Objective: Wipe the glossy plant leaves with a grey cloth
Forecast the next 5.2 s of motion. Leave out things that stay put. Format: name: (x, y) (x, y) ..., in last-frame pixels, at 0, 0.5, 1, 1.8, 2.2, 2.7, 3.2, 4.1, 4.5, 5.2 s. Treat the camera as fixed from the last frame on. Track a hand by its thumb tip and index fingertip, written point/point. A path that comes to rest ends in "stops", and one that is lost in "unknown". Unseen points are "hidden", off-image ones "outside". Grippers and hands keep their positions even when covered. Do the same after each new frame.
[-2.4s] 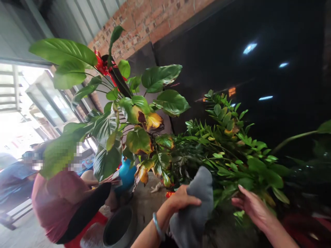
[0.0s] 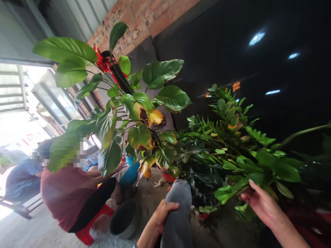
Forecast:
grey cloth: (178, 215) (198, 210) (201, 220) (193, 184) (182, 207) (189, 216) (191, 222) (213, 209) (201, 169) (206, 205)
left hand: (178, 202)/(178, 200) (201, 203)/(202, 194) (205, 214)/(204, 206) (193, 183)/(192, 176) (178, 188)/(177, 184) (185, 212)/(182, 200) (185, 203)/(185, 204) (217, 212)/(211, 203) (203, 171)/(199, 166) (209, 208)/(207, 201)
right hand: (244, 183)/(249, 182) (242, 186)/(246, 187) (245, 188)/(246, 194) (254, 189)/(254, 189) (251, 189)/(255, 189) (251, 190)/(256, 189) (252, 189)/(255, 190) (252, 189)/(255, 188) (252, 189)/(256, 190) (252, 192)/(254, 194)

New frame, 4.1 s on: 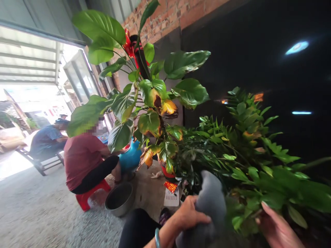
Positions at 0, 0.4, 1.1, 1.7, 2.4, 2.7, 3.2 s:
grey cloth: (208, 210) (204, 167) (201, 204) (200, 210) (180, 166) (178, 215) (183, 207)
left hand: (211, 213)/(206, 204) (206, 170)/(201, 164) (203, 208)/(203, 201) (201, 207)/(201, 198) (179, 164)/(176, 158) (179, 214)/(180, 207) (189, 191)/(185, 191)
right hand: (255, 202)/(259, 203) (256, 202)/(260, 205) (255, 204)/(256, 208) (254, 203)/(250, 208) (254, 202)/(257, 204) (254, 204)/(257, 203) (249, 201)/(253, 202)

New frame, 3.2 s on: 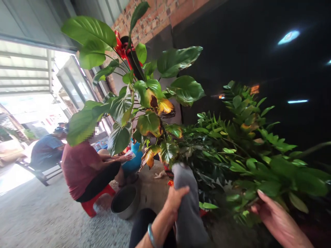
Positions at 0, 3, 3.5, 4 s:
grey cloth: (188, 205) (194, 186) (197, 217) (195, 225)
left hand: (192, 188)/(189, 189) (195, 188)/(194, 186) (194, 220)/(195, 213) (192, 232)/(192, 226)
right hand: (252, 193)/(256, 194) (260, 195)/(258, 200) (262, 197)/(263, 201) (259, 197)/(262, 198)

